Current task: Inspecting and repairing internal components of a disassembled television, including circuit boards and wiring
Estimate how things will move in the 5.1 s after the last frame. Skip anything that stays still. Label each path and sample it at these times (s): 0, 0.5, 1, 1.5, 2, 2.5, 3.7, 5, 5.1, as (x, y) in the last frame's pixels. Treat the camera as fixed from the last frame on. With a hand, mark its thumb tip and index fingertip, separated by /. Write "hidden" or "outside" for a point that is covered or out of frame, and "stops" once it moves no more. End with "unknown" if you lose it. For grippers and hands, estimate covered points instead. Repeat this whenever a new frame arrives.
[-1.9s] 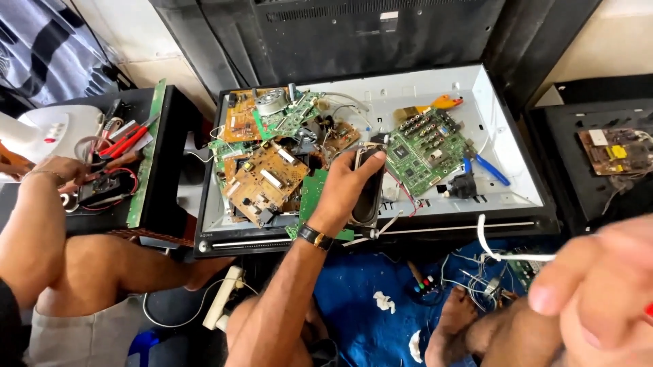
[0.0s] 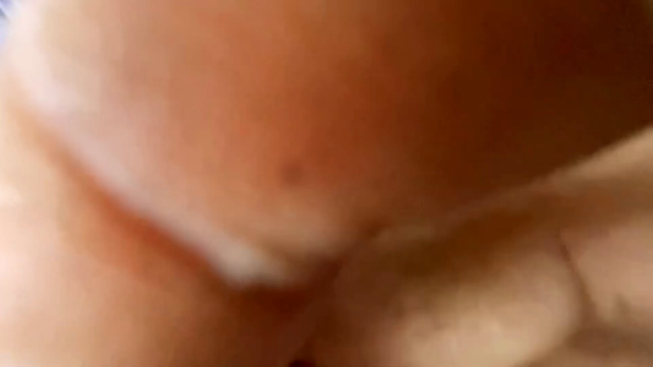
black oblong TV speaker: hidden hidden (431, 184) (414, 192) (384, 186) (381, 186) (381, 190) (375, 188) (374, 187)
red-handled screwdriver: hidden hidden hidden hidden (426, 173) (443, 162) (437, 158) (428, 163) (429, 166)
right hand: (448, 149)/(445, 149) (445, 160)/(432, 157) (442, 157)/(422, 155) (417, 161)/(408, 160) (406, 178)/(417, 149) (469, 155)/(444, 152) (462, 157)/(442, 150) (436, 168)/(427, 159) (435, 166)/(426, 163)

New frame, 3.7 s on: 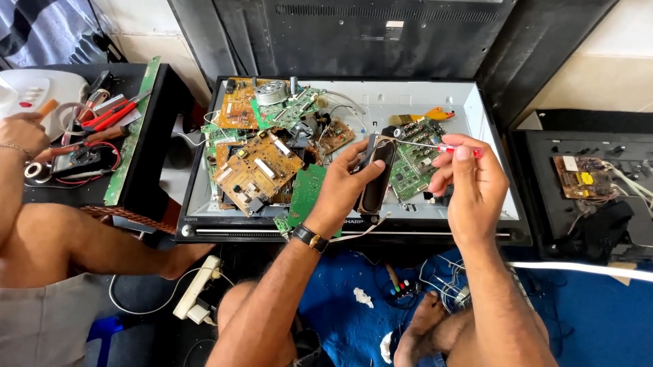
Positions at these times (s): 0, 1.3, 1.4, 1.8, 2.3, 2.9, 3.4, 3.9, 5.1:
black oblong TV speaker: (377, 175) (370, 173) (369, 172) (364, 170) (358, 178) (351, 183) stops
red-handled screwdriver: (439, 148) (428, 153) (428, 156) (425, 158) (419, 166) (415, 174) stops
left hand: (382, 165)/(375, 141) (377, 162)/(370, 139) (379, 164)/(373, 140) (371, 160)/(369, 139) (368, 175)/(368, 153) (359, 183)/(359, 162) (363, 187)/(364, 165) (364, 187)/(365, 165) (363, 182)/(363, 163)
right hand: (464, 150)/(444, 141) (436, 158)/(427, 149) (435, 156)/(425, 153) (431, 157)/(428, 153) (422, 172)/(424, 153) (406, 174)/(415, 154) (413, 179)/(410, 158) (414, 172)/(416, 157) (416, 168)/(416, 154)

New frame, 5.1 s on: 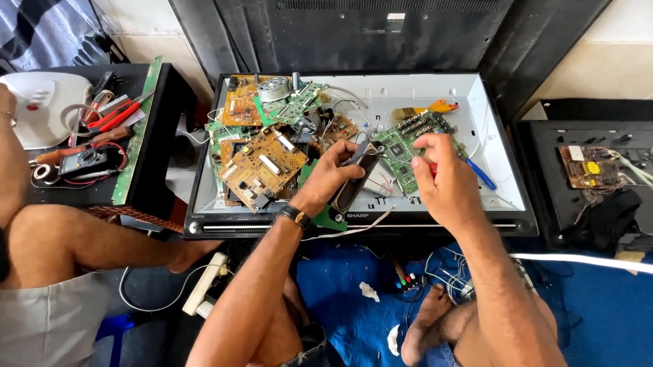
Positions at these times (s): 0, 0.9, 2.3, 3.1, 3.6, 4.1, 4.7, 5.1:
right hand: (417, 159)/(418, 145) (412, 175)/(408, 151) (419, 152)/(417, 147) (414, 158)/(416, 141) (419, 152)/(423, 144) (421, 156)/(425, 139) stops

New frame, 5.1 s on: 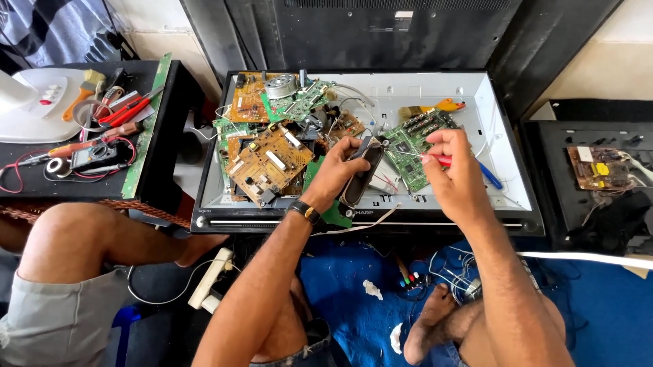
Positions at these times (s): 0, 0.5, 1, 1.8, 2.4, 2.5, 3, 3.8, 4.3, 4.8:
red-handled screwdriver: (424, 157) (425, 156) (425, 154) (427, 153) (429, 152) (427, 160) (412, 171) (408, 172) (395, 178) (402, 172)
left hand: (370, 169)/(370, 151) (368, 168)/(369, 149) (371, 168)/(372, 148) (371, 165)/(372, 146) (370, 163)/(372, 143) (370, 164)/(371, 143) (379, 174)/(382, 152) (359, 160)/(356, 144) (363, 164)/(360, 148) (363, 165)/(361, 148)
right hand: (425, 156)/(430, 141) (428, 147)/(432, 137) (428, 148)/(432, 138) (431, 144)/(438, 135) (430, 146)/(434, 146) (423, 149)/(428, 152) (404, 153)/(403, 163) (404, 164)/(407, 164) (389, 170)/(394, 171) (396, 159)/(398, 168)

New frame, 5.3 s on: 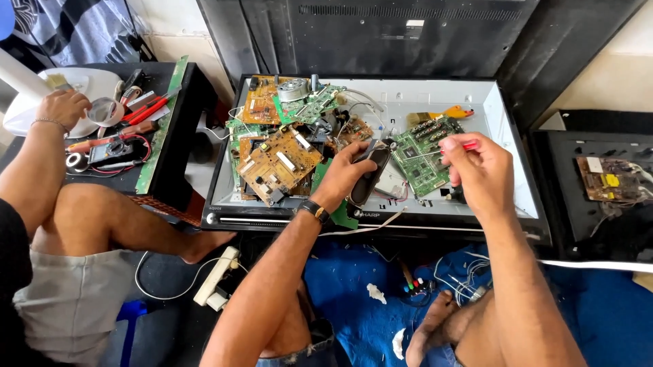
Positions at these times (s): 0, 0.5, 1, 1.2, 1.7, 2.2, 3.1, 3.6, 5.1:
black oblong TV speaker: (368, 174) (372, 178) (373, 180) (373, 181) (373, 180) (379, 182) (382, 186) (379, 189) (383, 182)
red-handled screwdriver: (442, 151) (429, 148) (423, 145) (423, 146) (422, 148) (420, 153) (431, 158) (428, 163) (424, 170)
left hand: (376, 168)/(379, 149) (381, 174)/(387, 150) (383, 177)/(388, 150) (382, 175)/(386, 149) (383, 174)/(384, 148) (381, 175)/(391, 145) (386, 181)/(397, 154) (379, 185)/(390, 159) (386, 180)/(396, 152)
right hand: (444, 142)/(442, 144) (435, 143)/(428, 140) (428, 143)/(421, 139) (428, 145)/(422, 140) (425, 145)/(424, 144) (420, 151)/(416, 156) (440, 138)/(421, 158) (428, 159)/(415, 179) (411, 165)/(417, 164)

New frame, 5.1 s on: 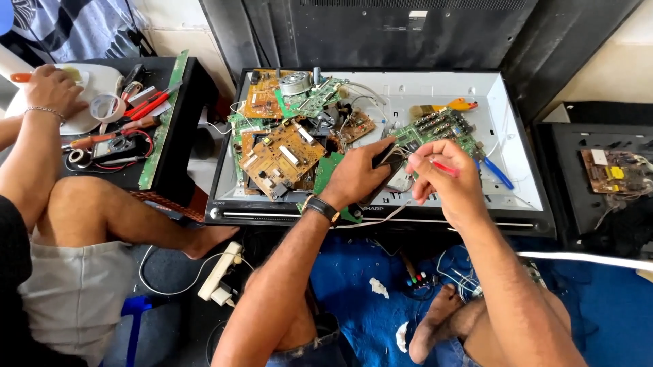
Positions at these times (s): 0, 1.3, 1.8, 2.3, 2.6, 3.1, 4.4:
black oblong TV speaker: (384, 173) (371, 165) stops
red-handled screwdriver: (425, 160) (420, 160) (422, 156) (422, 155) (425, 155) (426, 155) (434, 150)
left hand: (387, 170)/(397, 142) (374, 165)/(384, 133) stops
right hand: (412, 155)/(418, 155) (419, 167)/(429, 160) (421, 156)/(428, 148) (434, 152)/(438, 145) (426, 155)/(431, 150) (432, 158)/(444, 137) (438, 146)/(450, 135)

